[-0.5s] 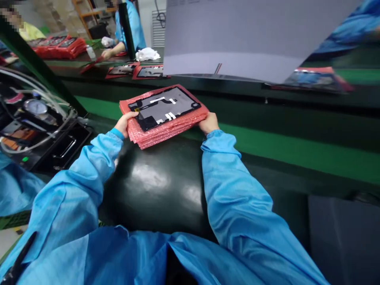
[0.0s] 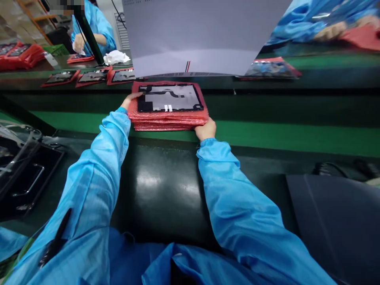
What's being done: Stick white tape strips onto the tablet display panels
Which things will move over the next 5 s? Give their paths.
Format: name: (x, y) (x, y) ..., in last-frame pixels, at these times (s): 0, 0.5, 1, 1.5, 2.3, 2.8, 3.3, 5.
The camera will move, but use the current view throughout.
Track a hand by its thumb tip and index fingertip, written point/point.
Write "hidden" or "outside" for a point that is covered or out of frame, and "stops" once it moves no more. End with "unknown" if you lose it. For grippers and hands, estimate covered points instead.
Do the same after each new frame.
stack of display panels in red bubble wrap: (169, 105) (118, 132) stops
right hand: (195, 127)/(197, 118) (187, 156)/(188, 143) (176, 215)/(169, 212) (180, 222)/(176, 218) (174, 236)/(168, 232) outside/(287, 284) outside unknown

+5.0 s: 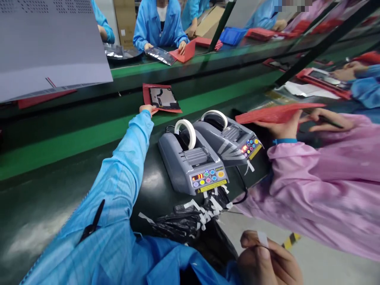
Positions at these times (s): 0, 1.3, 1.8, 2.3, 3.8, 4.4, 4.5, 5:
white tape strip: (262, 238) (96, 207) (92, 198) (92, 192) hidden hidden hidden hidden
white tape strip: hidden (194, 204) (194, 204) (194, 204) (228, 187) (125, 193) (125, 192) (122, 182)
white tape strip: hidden hidden hidden hidden (203, 186) (115, 216) (113, 213) (119, 200)
right hand: (256, 242)/(263, 242) (106, 199)/(110, 202) (102, 189)/(101, 193) (97, 190)/(104, 187) (208, 188)/(221, 193) (115, 213)/(131, 197) (115, 209)/(130, 193) (119, 199)/(127, 187)

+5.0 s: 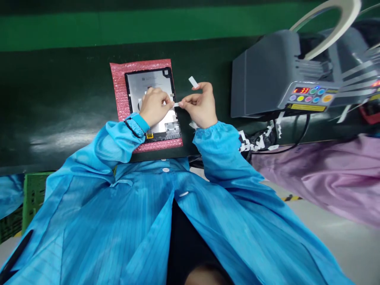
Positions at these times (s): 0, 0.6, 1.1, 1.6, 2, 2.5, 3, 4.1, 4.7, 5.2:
tablet display panel on red bubble wrap: (151, 105) (151, 105) (151, 105) (151, 105) (151, 105) (151, 105) (151, 105) (87, 98) (63, 104) (57, 99)
white tape strip: hidden hidden hidden hidden hidden hidden hidden (73, 83) (61, 84) (49, 85)
white tape strip: (193, 82) (187, 85) (185, 85) (173, 98) (172, 100) (172, 103) (171, 103) (99, 93) (87, 95) (75, 96)
white tape strip: (176, 105) (174, 107) (171, 107) (171, 107) (171, 107) (171, 107) (171, 107) (100, 98) (88, 100) (76, 101)
left hand: (176, 101)/(166, 107) (169, 105)/(165, 110) (164, 101)/(161, 99) (165, 97)/(164, 100) (165, 98)/(164, 103) (167, 100)/(164, 105) (167, 102)/(164, 103) (50, 102)/(52, 103) (69, 90)/(56, 84) (171, 93)/(164, 95)
right hand: (177, 104)/(193, 91) (175, 107)/(185, 92) (178, 96)/(187, 93) (177, 96)/(180, 101) (172, 98)/(175, 101) (171, 99)/(174, 102) (178, 105)/(172, 102) (110, 114)/(102, 105) (242, 118)/(236, 121) (281, 114)/(271, 120)

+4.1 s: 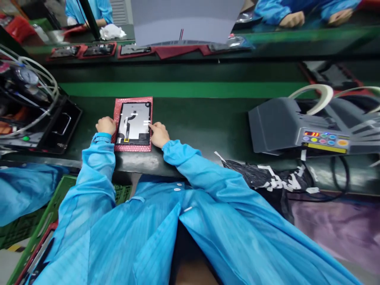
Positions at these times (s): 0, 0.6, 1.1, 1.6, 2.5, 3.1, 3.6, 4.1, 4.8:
tablet display panel on red bubble wrap: (134, 123) (118, 125) (115, 121) stops
tablet display panel on red bubble wrap: (328, 77) (328, 77) (328, 77) (328, 77) hidden hidden (242, 85) (198, 140) (193, 137)
white tape strip: (134, 113) (128, 113) (123, 112) stops
white tape strip: (147, 121) (141, 120) (136, 120) stops
white tape strip: (146, 124) (140, 123) (135, 122) stops
white tape strip: (303, 155) (303, 155) (306, 152) (317, 154) outside outside outside (267, 151) (193, 124)
left hand: (114, 122)/(113, 123) (134, 116)/(126, 112) (199, 128)/(193, 129) (201, 126)/(198, 128) unknown
right hand: (151, 135)/(146, 129) (266, 151)/(261, 155) (305, 155)/(296, 159) (317, 155)/(306, 162) (378, 187)/outside outside outside/(374, 202) (264, 156)/(259, 157) (193, 126)/(193, 128)

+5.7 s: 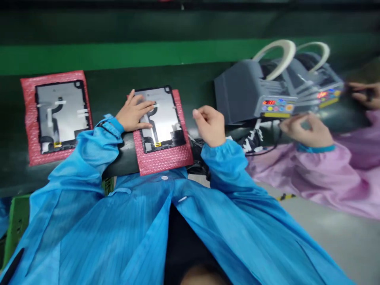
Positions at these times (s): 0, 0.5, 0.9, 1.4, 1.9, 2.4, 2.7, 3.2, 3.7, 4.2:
white tape strip: (258, 124) (258, 120) (285, 124) (298, 123) (216, 96) (199, 96) (186, 100) (184, 102) (182, 108) (175, 113)
white tape strip: hidden hidden (260, 120) (261, 121) (193, 118) (183, 115) (176, 117) (176, 118) stops
left hand: (153, 127)/(154, 109) (148, 122)/(153, 101) (167, 119)/(166, 113) (192, 120)/(187, 117) (198, 118)/(183, 120) (182, 113)/(173, 118) (171, 116)/(168, 120) (171, 117)/(168, 122) (171, 106)/(168, 109) (170, 111)/(168, 114)
right hand: (189, 110)/(192, 119) (264, 117)/(251, 128) (280, 128)/(272, 130) (264, 121)/(282, 125) (196, 116)/(213, 105) (181, 113)/(199, 103) (174, 115)/(185, 105) (178, 118)/(183, 106) (184, 104)/(184, 111) (176, 110)/(179, 112)

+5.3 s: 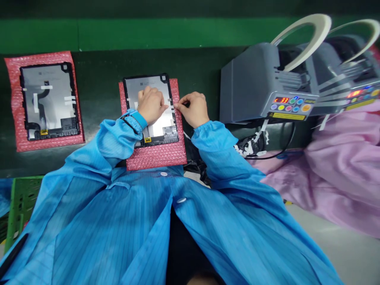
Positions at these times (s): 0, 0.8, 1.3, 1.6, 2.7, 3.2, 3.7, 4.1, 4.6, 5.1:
tablet display panel on red bubble wrap: (151, 114) (149, 116) (152, 120) (152, 128) (56, 105) (56, 107) (47, 109) stops
white tape strip: hidden (146, 98) (148, 98) (151, 117) (49, 89) (48, 93) stops
white tape strip: (172, 107) (169, 108) (175, 111) (171, 123) (79, 98) (79, 101) (69, 102) stops
white tape strip: (170, 112) (168, 113) (174, 117) (171, 128) (79, 102) (79, 106) (69, 106) stops
left hand: (166, 106)/(163, 107) (130, 112)/(125, 116) (128, 118)/(125, 120) (126, 128)/(120, 129) (23, 108)/(22, 108) (26, 117)/(28, 118) (102, 135)/(111, 132) (136, 139)/(138, 136) (152, 78)/(150, 80) (148, 78)/(147, 82)
right hand: (175, 104)/(174, 106) (171, 107)/(172, 112) (171, 113)/(175, 113) (180, 117)/(181, 119) (80, 94)/(79, 93) (82, 104)/(82, 104) unknown

